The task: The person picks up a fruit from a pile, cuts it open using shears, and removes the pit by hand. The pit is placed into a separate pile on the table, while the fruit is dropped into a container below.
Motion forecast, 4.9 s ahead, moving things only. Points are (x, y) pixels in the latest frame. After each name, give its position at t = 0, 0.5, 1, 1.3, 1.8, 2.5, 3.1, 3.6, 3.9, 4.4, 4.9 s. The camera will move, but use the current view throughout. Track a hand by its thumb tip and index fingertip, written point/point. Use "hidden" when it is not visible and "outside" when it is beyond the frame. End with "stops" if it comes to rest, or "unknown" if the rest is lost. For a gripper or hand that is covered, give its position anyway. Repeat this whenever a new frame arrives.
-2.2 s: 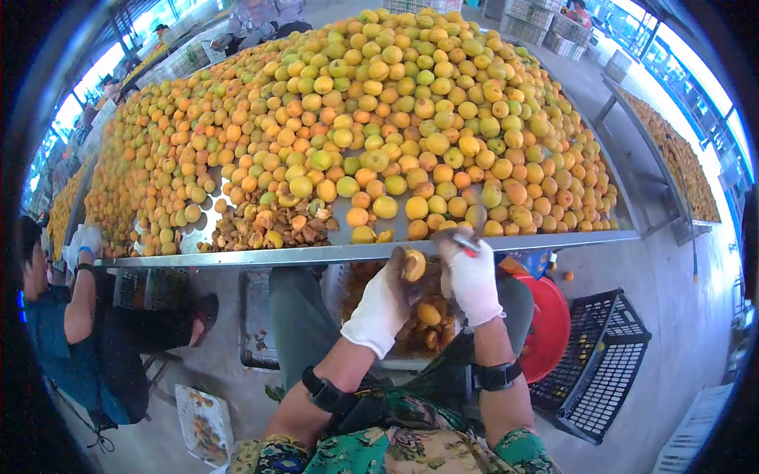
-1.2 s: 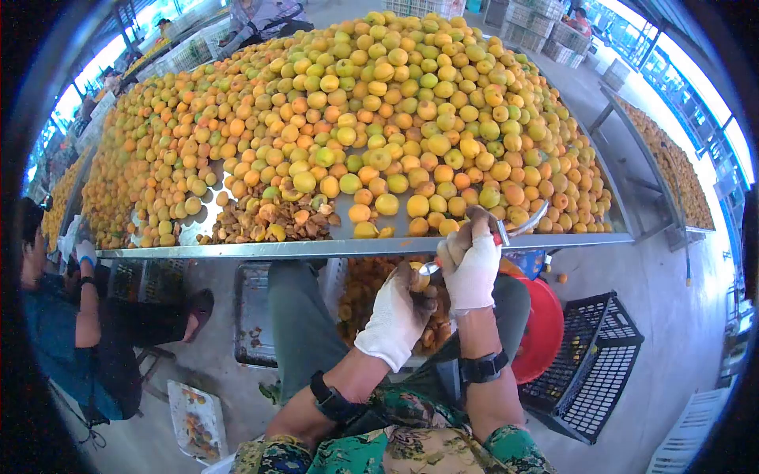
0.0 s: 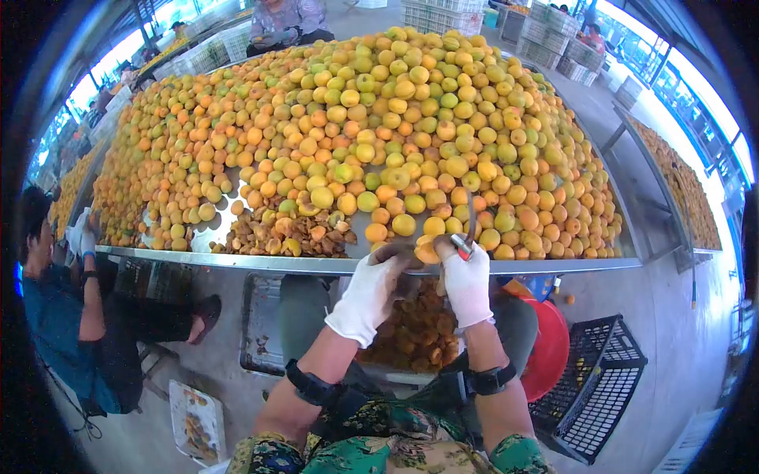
red-handled curved pitting knife: (464, 246) (462, 274) (465, 304) (464, 291) (479, 306) (452, 310) (440, 310) (446, 314) (447, 317) (452, 325) (458, 328)
yellow-orange apricot: (427, 250) (433, 276) hidden hidden hidden hidden hidden hidden hidden hidden hidden
orange apricot: (376, 232) (376, 228) (376, 225) (411, 259) (442, 299) (420, 283) (427, 287) (437, 295) (437, 297) (439, 304) (446, 309)
left hand: (414, 266)/(417, 256) (381, 241)/(380, 236) (380, 232)/(372, 220) (403, 287)/(408, 242) (429, 322)/(428, 265) (399, 282)/(424, 270) (406, 285)/(437, 274) (420, 293)/(446, 277) (444, 310)/(447, 287) (447, 316)/(450, 297) (452, 330)/(456, 308)
right hand: (436, 243)/(440, 243) (439, 278)/(440, 270) (445, 307)/(447, 294) (440, 294)/(440, 289) (441, 319)/(432, 291) (445, 320)/(450, 302) (427, 315)/(438, 300) (441, 323)/(449, 303) (437, 332)/(442, 316) (446, 337)/(447, 324) (452, 341)/(449, 327)

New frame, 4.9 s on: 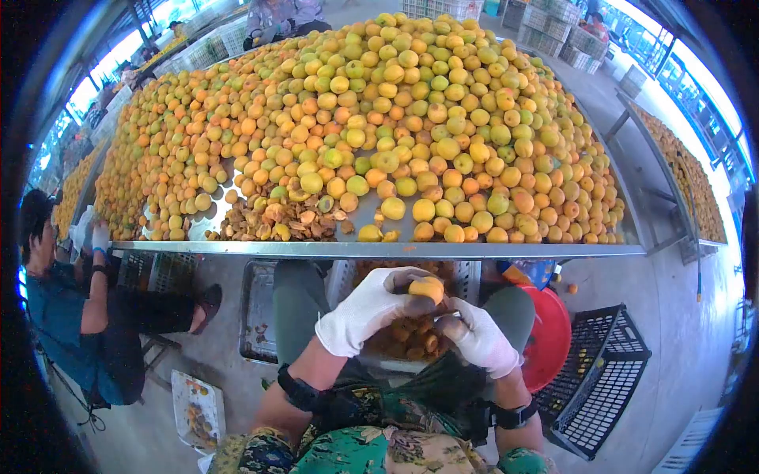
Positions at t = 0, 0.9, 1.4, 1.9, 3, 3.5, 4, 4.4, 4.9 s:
red-handled curved pitting knife: (445, 313) (537, 244) (492, 247) (503, 247) (483, 247) (464, 276) (453, 288) (445, 259) (462, 280)
orange apricot: (426, 290) (435, 295) (423, 296) (412, 268) (409, 280) (431, 281) hidden hidden hidden
yellow apricot: (370, 233) (370, 233) (370, 233) (370, 233) (370, 233) (370, 233) (376, 229) (402, 245) (412, 272)
left hand: (433, 313)/(440, 291) (418, 280)/(445, 293) (415, 288)/(431, 287) (421, 278)/(412, 260) (414, 282)/(416, 278) (399, 288)/(410, 260) (376, 236)/(370, 223) (392, 263)/(400, 227) (409, 297)/(409, 245)
right hand: (437, 326)/(436, 312) (550, 241)/(529, 217) (506, 232)/(482, 218) (480, 229)/(470, 228) (477, 222)/(466, 227) (433, 283)/(435, 270) (435, 296)/(437, 279) (419, 262)/(419, 250) (423, 291)/(419, 256)

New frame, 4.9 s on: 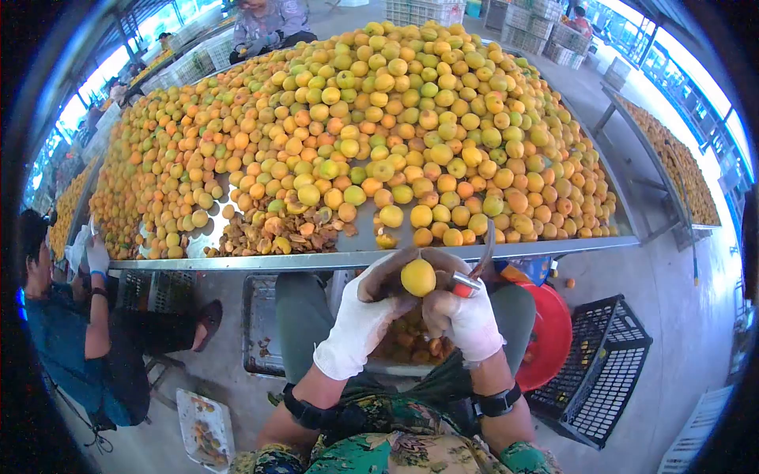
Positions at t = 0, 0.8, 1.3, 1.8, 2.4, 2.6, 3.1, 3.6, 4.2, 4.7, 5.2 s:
red-handled curved pitting knife: (466, 282) (458, 287) (432, 300) (438, 302) (442, 302) (438, 299) (446, 306) (447, 307) (445, 306) (456, 307) (530, 253)
yellow apricot: (417, 277) (407, 277) (408, 277) (419, 279) (430, 281) (430, 279) (430, 285) (428, 289) (425, 285) (423, 295) (439, 299)
left hand: (415, 302)/(412, 252) (398, 277)/(415, 262) (400, 278)/(415, 268) (409, 279)/(423, 274) (432, 285)/(427, 269) (421, 282)/(435, 271) (430, 291)/(438, 271) (434, 301)/(438, 281) (427, 293)/(431, 275) (425, 310)/(429, 290) (423, 279)/(453, 296)
right hand: (429, 295)/(423, 261) (431, 298)/(443, 257) (424, 316)/(433, 296) (432, 318)/(440, 297) (430, 311)/(435, 296) (433, 306)/(435, 293) (438, 320)/(439, 308) (438, 317)/(437, 307) (435, 316)/(430, 308) (447, 321)/(446, 309) (531, 239)/(509, 226)

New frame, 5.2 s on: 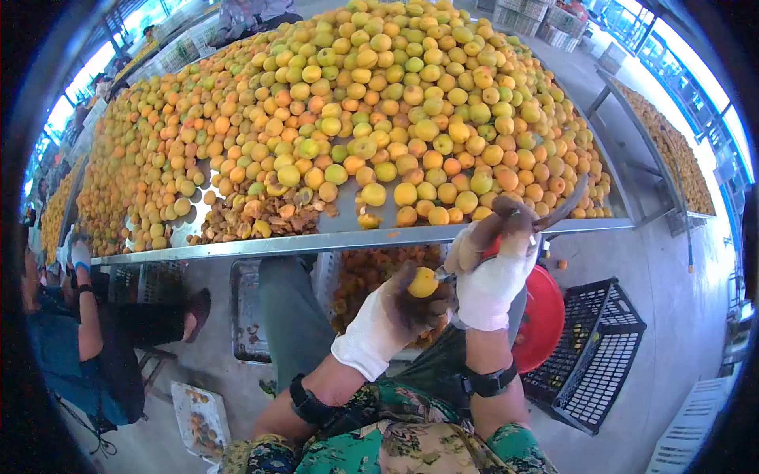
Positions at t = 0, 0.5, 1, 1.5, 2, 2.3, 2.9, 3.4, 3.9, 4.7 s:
red-handled curved pitting knife: (519, 232) (495, 222) (491, 217) (501, 232) (475, 238) (502, 238) (481, 240) (487, 242) (493, 222) (467, 227)
yellow apricot: (422, 282) (420, 286) (425, 285) (424, 279) (395, 257) (397, 269) (415, 275) (413, 281) (413, 275) (409, 267)
left hand: (405, 260)/(438, 278) (399, 267)/(430, 280) (434, 290)/(437, 275) (434, 273)/(431, 264) (380, 242)/(399, 246) (410, 266)/(405, 254) (406, 265)/(419, 265) (396, 263)/(414, 269) (404, 256)/(415, 257) (415, 267)/(421, 252)
right hand: (521, 217)/(497, 203) (504, 207)/(476, 201) (511, 206)/(485, 201) (487, 211)/(473, 222) (450, 221)/(447, 223) (477, 207)/(472, 203) (449, 215)/(448, 212) (472, 217)/(469, 232) (470, 194)/(467, 205) (437, 204)/(434, 209)

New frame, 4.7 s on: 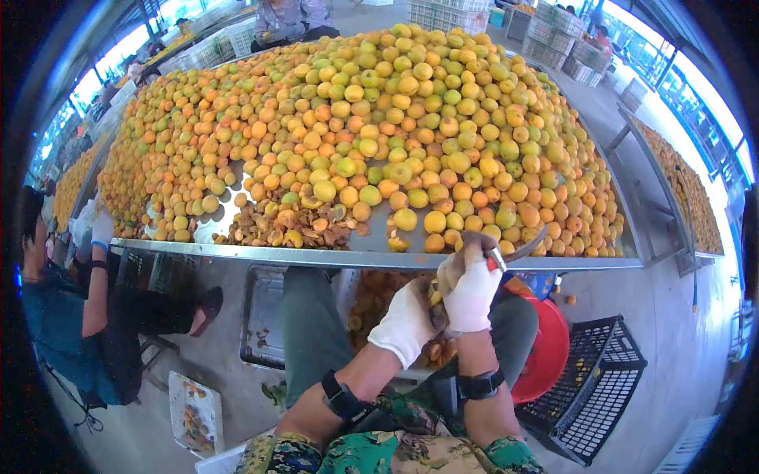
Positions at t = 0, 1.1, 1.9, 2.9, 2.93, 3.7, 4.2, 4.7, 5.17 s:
red-handled curved pitting knife: (495, 260) (509, 263) (500, 259) (399, 270) (398, 271) (429, 235) (461, 278) (451, 278) (458, 289)
yellow apricot: (434, 292) (425, 270) (429, 274) (390, 247) (392, 246) (402, 292) hidden hidden hidden
dark orange apricot: (361, 212) (361, 212) (361, 212) (361, 212) (361, 212) (361, 212) (381, 229) (413, 255) (427, 278)
left hand: (440, 292)/(447, 278) (437, 288)/(420, 261) (424, 276)/(431, 278) (383, 250)/(391, 244) (386, 251)/(392, 246) (401, 288)/(403, 275) (360, 217)/(354, 204) (406, 276)/(415, 240) (415, 302)/(422, 253)
right hand: (470, 236)/(467, 240) (488, 228)/(483, 224) (490, 236)/(480, 237) (393, 274)/(397, 256) (393, 274)/(397, 255) (409, 232)/(418, 218) (438, 274)/(439, 271) (426, 280)/(434, 242) (423, 300)/(432, 264)

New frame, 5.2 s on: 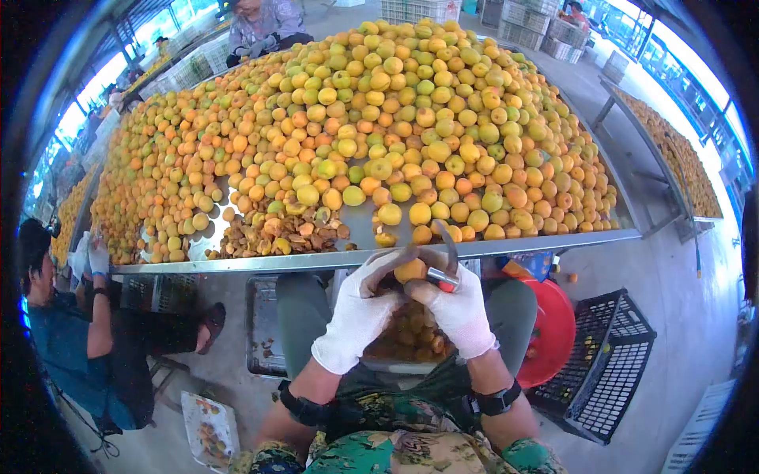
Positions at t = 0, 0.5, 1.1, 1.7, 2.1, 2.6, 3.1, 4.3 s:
red-handled curved pitting knife: (444, 278) (448, 278) (432, 297) (437, 301) (441, 303) (436, 306) (435, 315) (461, 307)
dark orange apricot: (410, 270) (399, 266) (411, 272) (421, 273) (425, 275) (426, 284) (419, 297) (423, 302)
left hand: (403, 296)/(404, 246) (386, 268)/(413, 255) (397, 274)/(423, 260) (406, 271)/(436, 263) (410, 276)/(439, 265) (417, 282)/(433, 269) (417, 310)/(427, 284) (424, 317)/(430, 296)
right hand: (409, 293)/(415, 256) (432, 293)/(447, 257) (423, 307)/(430, 283) (429, 310)/(436, 291) (431, 310)/(441, 293) (434, 317)/(439, 300) (431, 325)/(428, 317) (456, 310)/(450, 306)

